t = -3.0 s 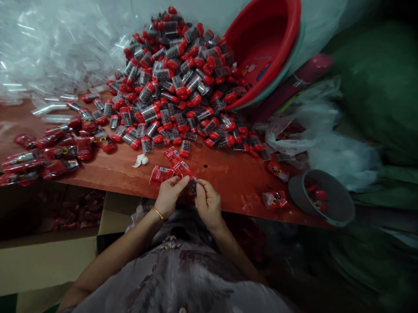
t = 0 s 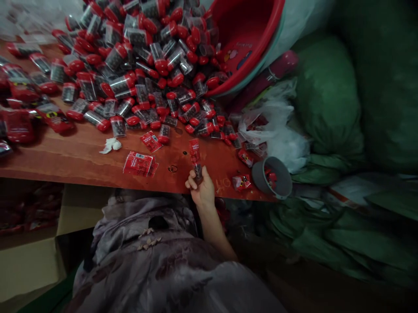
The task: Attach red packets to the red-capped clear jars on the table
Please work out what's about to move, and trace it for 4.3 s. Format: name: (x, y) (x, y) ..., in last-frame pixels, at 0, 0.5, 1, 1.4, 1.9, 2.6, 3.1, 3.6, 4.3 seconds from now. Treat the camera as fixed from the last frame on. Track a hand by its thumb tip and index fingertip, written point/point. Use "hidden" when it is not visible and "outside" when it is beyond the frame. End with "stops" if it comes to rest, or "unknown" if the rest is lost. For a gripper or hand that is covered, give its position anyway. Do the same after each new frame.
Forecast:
red-capped clear jar: (197, 170) (195, 171) (183, 174) (177, 172) (169, 168) (190, 157) (195, 156) (193, 162) (191, 173)
red packet: (195, 150) (193, 151) (177, 152) (171, 151) (162, 152) (166, 160) (168, 172) (161, 166) (159, 167)
right hand: (203, 163)/(196, 171) (201, 162)/(194, 171) (191, 170)/(184, 169) (181, 172)/(176, 167) (171, 174)/(168, 168) (191, 159)/(190, 156) (181, 167)/(177, 168) (189, 161)/(178, 154) (193, 178)/(193, 176)

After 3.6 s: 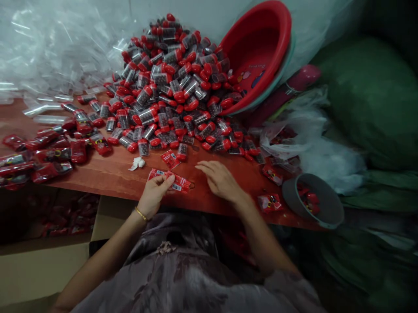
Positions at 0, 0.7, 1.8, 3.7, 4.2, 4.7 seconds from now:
red-capped clear jar: (210, 181) (208, 191) (184, 189) hidden hidden hidden
red packet: (171, 159) (171, 159) (171, 159) (171, 159) (171, 159) (176, 171)
left hand: (177, 177)/(173, 184) (175, 178)/(173, 185) (181, 181)/(178, 184) (94, 197)/(91, 189) (139, 166)/(133, 162) (138, 166)/(139, 160)
right hand: (207, 178)/(195, 172) (210, 197)/(210, 195) (184, 197)/(185, 188) (181, 174)/(177, 170) (180, 175)/(179, 168) (186, 171)/(183, 167)

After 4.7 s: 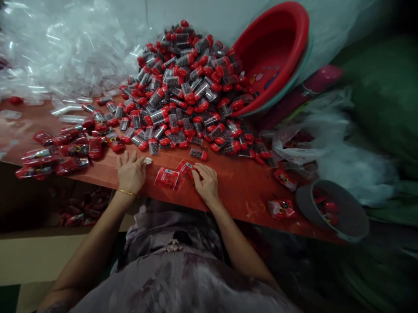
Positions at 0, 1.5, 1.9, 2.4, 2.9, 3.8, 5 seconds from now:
red-capped clear jar: (198, 154) (198, 154) (198, 154) (216, 167) (221, 169) (207, 194) (191, 186)
red packet: (185, 168) (190, 161) (181, 157) (180, 160) (185, 170) (194, 188) (183, 175)
right hand: (195, 170)/(192, 166) (197, 165)/(191, 172) (191, 159)/(186, 164) (228, 175)/(219, 166) (218, 174)/(225, 165) (212, 191)/(205, 191) (193, 186)/(192, 187)

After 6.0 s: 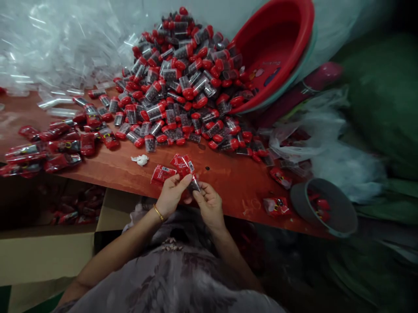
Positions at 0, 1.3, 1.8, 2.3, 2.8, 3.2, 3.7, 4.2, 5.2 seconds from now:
red-capped clear jar: (193, 183) (181, 177) (116, 178) hidden hidden hidden hidden hidden hidden
red packet: (185, 169) (173, 172) (100, 175) hidden hidden hidden hidden hidden hidden
red packet: (179, 161) (179, 161) (179, 161) (179, 161) (179, 161) (182, 161) (183, 159) (196, 164) (180, 166)
left hand: (192, 174)/(194, 181) (187, 174)/(193, 176) (113, 171)/(119, 175) (123, 167)/(125, 166) (186, 161)/(180, 157) (183, 158)/(179, 156) (180, 153)/(182, 154) (192, 168)/(188, 165) (174, 160)/(176, 167)
right hand: (193, 190)/(193, 185) (184, 182)/(187, 186) (193, 143)/(197, 138) (205, 160)/(211, 147) (207, 161)/(211, 153) (208, 160)/(210, 154) (208, 161)/(206, 157) (201, 169)/(193, 173) (204, 176)/(198, 168)

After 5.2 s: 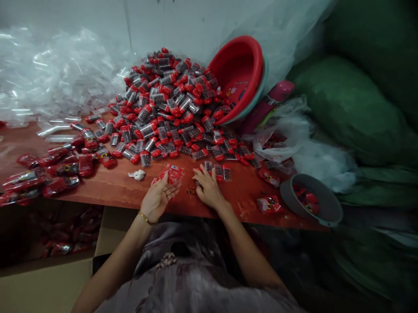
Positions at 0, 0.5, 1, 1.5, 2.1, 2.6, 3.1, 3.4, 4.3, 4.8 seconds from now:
red-capped clear jar: (202, 170) (203, 185) (203, 211) (202, 201) (195, 198) (188, 197) (174, 193) (107, 194) hidden hidden
red packet: (174, 177) (174, 182) (185, 191) (184, 187) (184, 181) (179, 187) (169, 188) (94, 190) hidden hidden
left hand: (169, 172)/(171, 179) (171, 177)/(171, 186) (183, 187)/(181, 192) (189, 193)/(184, 190) (188, 190)/(187, 194) (190, 192)/(191, 189) (184, 195)/(185, 195) (106, 190)/(113, 192) (178, 170)/(173, 167) (175, 167)/(176, 169)
right hand: (199, 185)/(192, 178) (201, 188)/(205, 187) (206, 211)/(204, 212) (200, 203)/(199, 206) (193, 202)/(191, 200) (187, 201)/(184, 198) (175, 200)/(179, 206) (190, 177)/(195, 169) (187, 183)/(187, 176) (188, 176)/(187, 172)

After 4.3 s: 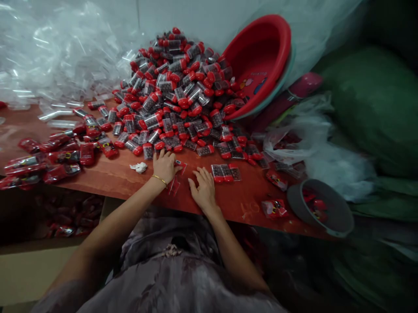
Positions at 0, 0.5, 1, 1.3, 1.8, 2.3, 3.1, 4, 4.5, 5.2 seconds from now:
red-capped clear jar: (217, 173) (217, 173) (217, 173) (217, 173) (217, 173) (217, 173) (205, 176) (201, 200) (197, 206) (197, 198)
red packet: (180, 165) (184, 168) (192, 168) (191, 168) (193, 170) (190, 174) (187, 181) (187, 186) (188, 185) (184, 183)
left hand: (182, 165)/(177, 161) (180, 162)/(180, 163) (190, 171)/(188, 174) (187, 170)/(187, 171) (191, 173)/(190, 175) (195, 176)/(193, 176) (182, 169)/(183, 176) (186, 178)/(184, 183) (187, 178)/(186, 185) (192, 186)/(189, 182)
right hand: (190, 179)/(191, 172) (193, 173)/(192, 168) (196, 172)/(190, 178) (195, 173)/(190, 178) (195, 178)/(192, 182) (196, 176)/(195, 189) (207, 178)/(204, 172) (205, 195)/(203, 204) (201, 198)/(200, 207) (203, 194)/(200, 203)

